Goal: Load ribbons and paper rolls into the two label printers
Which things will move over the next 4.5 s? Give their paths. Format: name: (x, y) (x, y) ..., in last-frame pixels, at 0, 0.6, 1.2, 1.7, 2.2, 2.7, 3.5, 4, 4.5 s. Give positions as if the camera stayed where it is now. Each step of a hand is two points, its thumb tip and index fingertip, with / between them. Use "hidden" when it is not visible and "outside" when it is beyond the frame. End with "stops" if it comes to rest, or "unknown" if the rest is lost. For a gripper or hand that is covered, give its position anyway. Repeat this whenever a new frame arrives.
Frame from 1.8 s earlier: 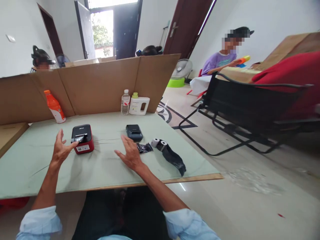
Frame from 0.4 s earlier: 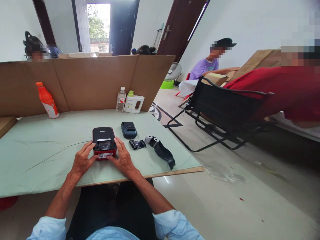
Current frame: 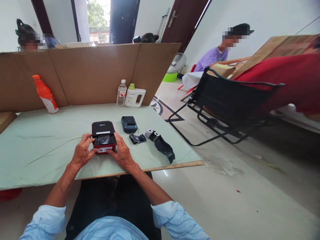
red and black label printer: (104, 137) (102, 137) (106, 125) stops
black ribbon roll with trailing strip: (103, 139) (102, 139) (101, 125) (117, 108) (168, 114) (167, 123) (165, 136) hidden hidden
black ribbon roll with trailing strip: (163, 146) (163, 146) (163, 146) (163, 146) (163, 146) (163, 146) (166, 140) stops
left hand: (98, 148)/(96, 141) (96, 143)/(96, 136) (97, 127)/(98, 121) (113, 122)/(111, 120) (151, 112)/(151, 113) (157, 117)/(157, 117) (149, 124)/(156, 124) (154, 130)/(159, 128) (155, 130)/(158, 131)
right hand: (107, 149)/(113, 132) (105, 146)/(103, 134) (102, 122)/(106, 129) (124, 99)/(127, 105) (187, 117)/(188, 120) (183, 131)/(186, 136) (179, 146)/(178, 149) (179, 145)/(175, 148) (176, 147)/(171, 148)

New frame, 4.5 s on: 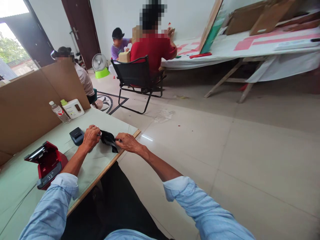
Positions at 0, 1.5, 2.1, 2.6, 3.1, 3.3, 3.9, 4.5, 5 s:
black ribbon roll with trailing strip: (108, 139) (83, 194) (63, 176) (61, 178) (57, 177) (56, 177) (56, 178) (56, 178) (58, 180)
left hand: (99, 137)/(101, 137) (69, 192)/(73, 187) (47, 181)/(53, 172) (46, 182)/(54, 176) (48, 181)/(51, 181) (49, 180)/(52, 179) (49, 180)/(50, 179) (51, 179)/(51, 180) (33, 173)/(32, 163)
right hand: (117, 141)/(116, 144) (76, 192)/(68, 188) (59, 172)/(54, 174) (58, 172)/(56, 174) (60, 168)/(60, 171) (58, 170)/(60, 171) (57, 170)/(57, 171) (58, 170)/(59, 171) (62, 178)/(54, 181)

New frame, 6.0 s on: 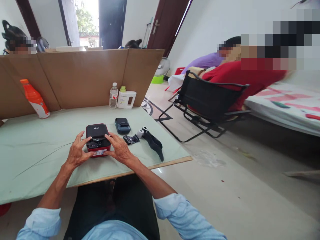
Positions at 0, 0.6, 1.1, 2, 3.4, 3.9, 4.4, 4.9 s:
red and black label printer: (98, 140) (87, 136) (64, 137) stops
small dark blue label printer: (122, 125) (122, 125) (122, 125) (122, 125) (104, 138) stops
left hand: (93, 152)/(91, 138) (86, 150)/(80, 134) (65, 145)/(56, 132) (111, 139)/(111, 131) (100, 140)/(98, 133) (102, 140)/(101, 134) (103, 147)/(99, 130) (104, 146)/(98, 131)
right hand: (103, 153)/(103, 135) (90, 150)/(95, 129) (69, 149)/(72, 129) (125, 137)/(124, 133) (106, 146)/(108, 133) stops

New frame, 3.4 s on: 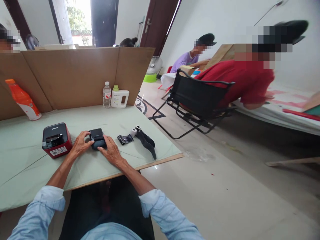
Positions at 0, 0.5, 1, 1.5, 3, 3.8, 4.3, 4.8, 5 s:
left hand: (93, 141)/(92, 134) (95, 141)/(95, 135) (97, 148)/(93, 131) (97, 147)/(92, 132) (98, 152)/(95, 143) (97, 148)/(93, 138) (90, 141)/(93, 138) (89, 138)/(90, 139) (90, 138)/(91, 138)

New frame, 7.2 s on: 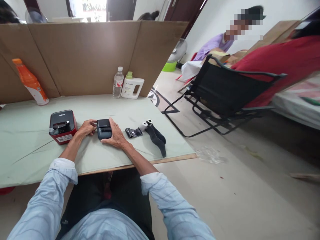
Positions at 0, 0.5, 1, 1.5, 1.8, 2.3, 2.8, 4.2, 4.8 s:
small glossy black ribbon roll: (134, 133) (134, 133) (134, 133) (129, 130) (129, 132) (134, 132) (134, 132) (126, 133) (123, 130)
left hand: (98, 129)/(99, 122) (99, 128)/(103, 119) (100, 124)/(101, 117) (100, 125)/(102, 117) (100, 127)/(102, 118) (101, 122)/(101, 117) (100, 117)/(102, 116) stops
right hand: (102, 141)/(108, 117) (101, 140)/(109, 116) (100, 141)/(111, 118) (126, 131)/(127, 128) (126, 134)/(130, 132) (107, 132)/(107, 123) (107, 125)/(105, 126) (130, 134)/(130, 134) (127, 124)/(125, 130)

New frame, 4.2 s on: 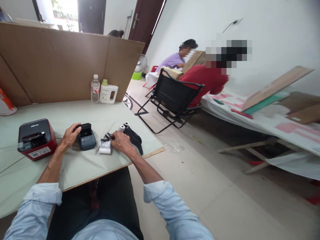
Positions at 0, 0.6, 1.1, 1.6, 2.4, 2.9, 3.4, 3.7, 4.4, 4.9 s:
small glossy black ribbon roll: (107, 139) (104, 137) (88, 140) (90, 139) (92, 138) (97, 137) (104, 136) (97, 138) (87, 139) (87, 139)
left hand: (82, 127)/(82, 124) (81, 128)/(82, 125) (81, 128)/(83, 125) (82, 129)/(83, 125) (90, 138)/(95, 130) (91, 138)/(93, 138) (82, 136)/(83, 128) (82, 135)/(83, 128) (81, 128)/(84, 126) (81, 128)/(84, 126)
right hand: (112, 140)/(112, 140) (107, 131)/(106, 136) (89, 138)/(92, 141) (94, 136)/(96, 139) (95, 127)/(97, 138) (92, 139)/(93, 139) (100, 136)/(103, 139) (95, 140)/(97, 141) (91, 136)/(86, 138) (92, 136)/(86, 137)

